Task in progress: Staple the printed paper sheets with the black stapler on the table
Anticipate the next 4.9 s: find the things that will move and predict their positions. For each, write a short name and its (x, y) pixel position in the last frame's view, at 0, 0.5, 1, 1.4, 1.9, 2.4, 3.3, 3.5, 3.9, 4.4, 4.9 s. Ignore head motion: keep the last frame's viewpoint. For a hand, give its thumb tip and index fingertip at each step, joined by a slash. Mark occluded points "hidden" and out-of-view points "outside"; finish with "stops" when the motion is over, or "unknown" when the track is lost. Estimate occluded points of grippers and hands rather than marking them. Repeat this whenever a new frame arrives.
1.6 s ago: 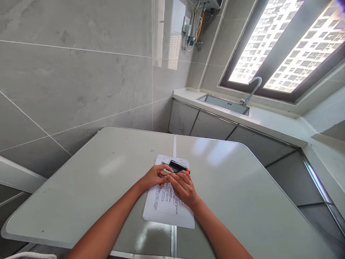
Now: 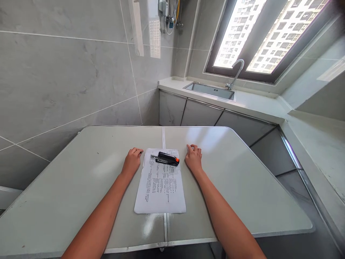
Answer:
left hand: (139, 154)/(144, 152) (139, 154)/(141, 153) (150, 155)/(150, 156) (155, 155)/(155, 158) (160, 161)/(161, 165) (160, 166)/(162, 162) (157, 165)/(158, 162) (151, 160)/(152, 158) (149, 158)/(150, 158) (152, 164)/(151, 163) (154, 167)/(153, 170)
right hand: (190, 153)/(187, 146) (187, 154)/(186, 144) (174, 160)/(168, 155) (172, 160)/(167, 155) (164, 166)/(159, 163) (164, 163)/(164, 162) (166, 163)/(164, 158) (174, 156)/(173, 152) (170, 161)/(168, 155) stops

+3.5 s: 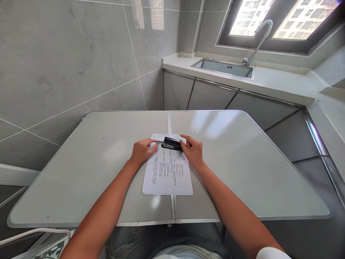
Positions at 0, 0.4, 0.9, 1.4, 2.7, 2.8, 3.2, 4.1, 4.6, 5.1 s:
left hand: (157, 145)/(157, 143) (155, 143)/(156, 143) (157, 149)/(157, 149) (160, 152)/(158, 154) (158, 148)/(158, 146) (158, 148)/(158, 147) (159, 149)/(159, 148) (161, 150)/(161, 148) (158, 147)/(159, 142) (160, 149)/(161, 147)
right hand: (181, 141)/(179, 137) (176, 146)/(174, 140) (176, 146)/(174, 141) (176, 146)/(174, 140) (176, 148)/(172, 143) (176, 148)/(171, 143) (175, 148)/(171, 143) (174, 148)/(171, 144) (178, 145)/(177, 140) (177, 147)/(175, 142)

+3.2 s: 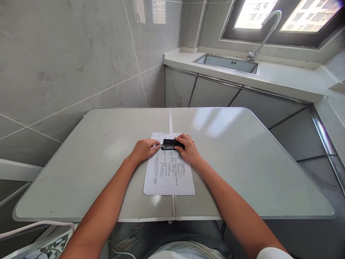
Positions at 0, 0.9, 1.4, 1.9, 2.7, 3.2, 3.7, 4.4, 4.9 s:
black stapler: (173, 145) (173, 145) (177, 141) (176, 143) (174, 147) (191, 132) (196, 147) (188, 149) (190, 148)
left hand: (159, 146)/(160, 146) (161, 148)/(162, 146) (159, 145)/(160, 140) (161, 147)/(162, 144) (163, 150)/(162, 151) (167, 153)/(169, 148) (165, 153)/(168, 143) stops
right hand: (176, 146)/(172, 141) (175, 146)/(172, 141) (179, 143)/(177, 138) (177, 145)/(176, 140) (175, 149)/(173, 144) (193, 134)/(192, 130) (197, 148)/(193, 144) (192, 149)/(183, 144) (193, 148)/(186, 142)

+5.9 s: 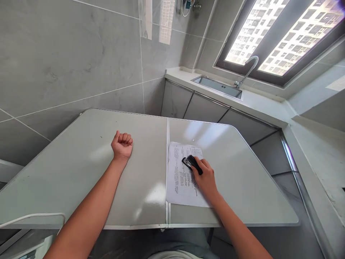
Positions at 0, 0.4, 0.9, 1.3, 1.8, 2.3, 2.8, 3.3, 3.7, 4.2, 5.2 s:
black stapler: (192, 164) (196, 164) (198, 166) (198, 166) (198, 166) (198, 166) (198, 166) (195, 163) (187, 170) (157, 166) (140, 170)
printed paper sheets: (186, 175) (192, 175) (192, 175) (192, 175) (192, 175) (192, 175) (192, 175) (192, 175) (186, 183) (162, 179) (140, 179)
left hand: (119, 130)/(119, 143) (115, 132)/(116, 145) (120, 132)/(119, 137) (118, 133)/(117, 138) (108, 131)/(105, 129) (126, 141)/(119, 145) (136, 149)/(130, 145) (133, 148)/(127, 144) (117, 150)/(110, 149) stops
right hand: (193, 165)/(192, 157) (198, 166)/(196, 157) (220, 161)/(226, 173) (219, 160)/(223, 174) (225, 163)/(227, 174) (226, 161)/(226, 169) (227, 153)/(223, 159) (196, 171)/(193, 153) (191, 178)/(182, 163) (159, 176)/(152, 161) (192, 141)/(188, 141)

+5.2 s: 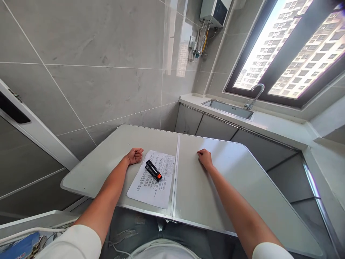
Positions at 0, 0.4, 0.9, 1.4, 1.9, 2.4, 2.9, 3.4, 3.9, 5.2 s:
black stapler: (154, 170) (154, 170) (154, 170) (154, 170) (154, 170) (154, 170) (154, 170) (154, 170) (154, 170) (178, 159)
printed paper sheets: (154, 178) (154, 178) (154, 178) (154, 178) (154, 178) (154, 178) (153, 178) (153, 178) (166, 179) (174, 181)
right hand: (199, 154)/(196, 153) (176, 148)/(172, 148) (173, 147)/(171, 146) (217, 178)/(218, 182) (173, 178)/(171, 176) (173, 171)/(171, 166) (172, 166)/(170, 161) (167, 167)/(163, 163) (179, 167)/(174, 162) (180, 160)/(177, 156)

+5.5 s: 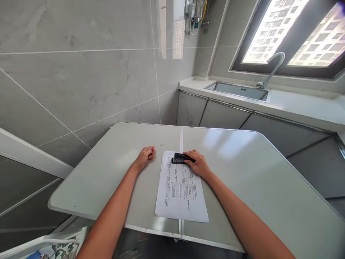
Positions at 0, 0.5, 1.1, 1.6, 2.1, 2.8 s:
left hand: (153, 152)/(152, 154) (170, 151)/(172, 152) (178, 161)/(175, 158) (178, 162)/(173, 159) (179, 163)/(175, 151) (166, 147)/(170, 147)
right hand: (185, 158)/(182, 153) (185, 158)/(182, 152) (196, 151)/(196, 160) (195, 152)/(200, 162) (184, 159)/(182, 154) (187, 161)/(180, 158)

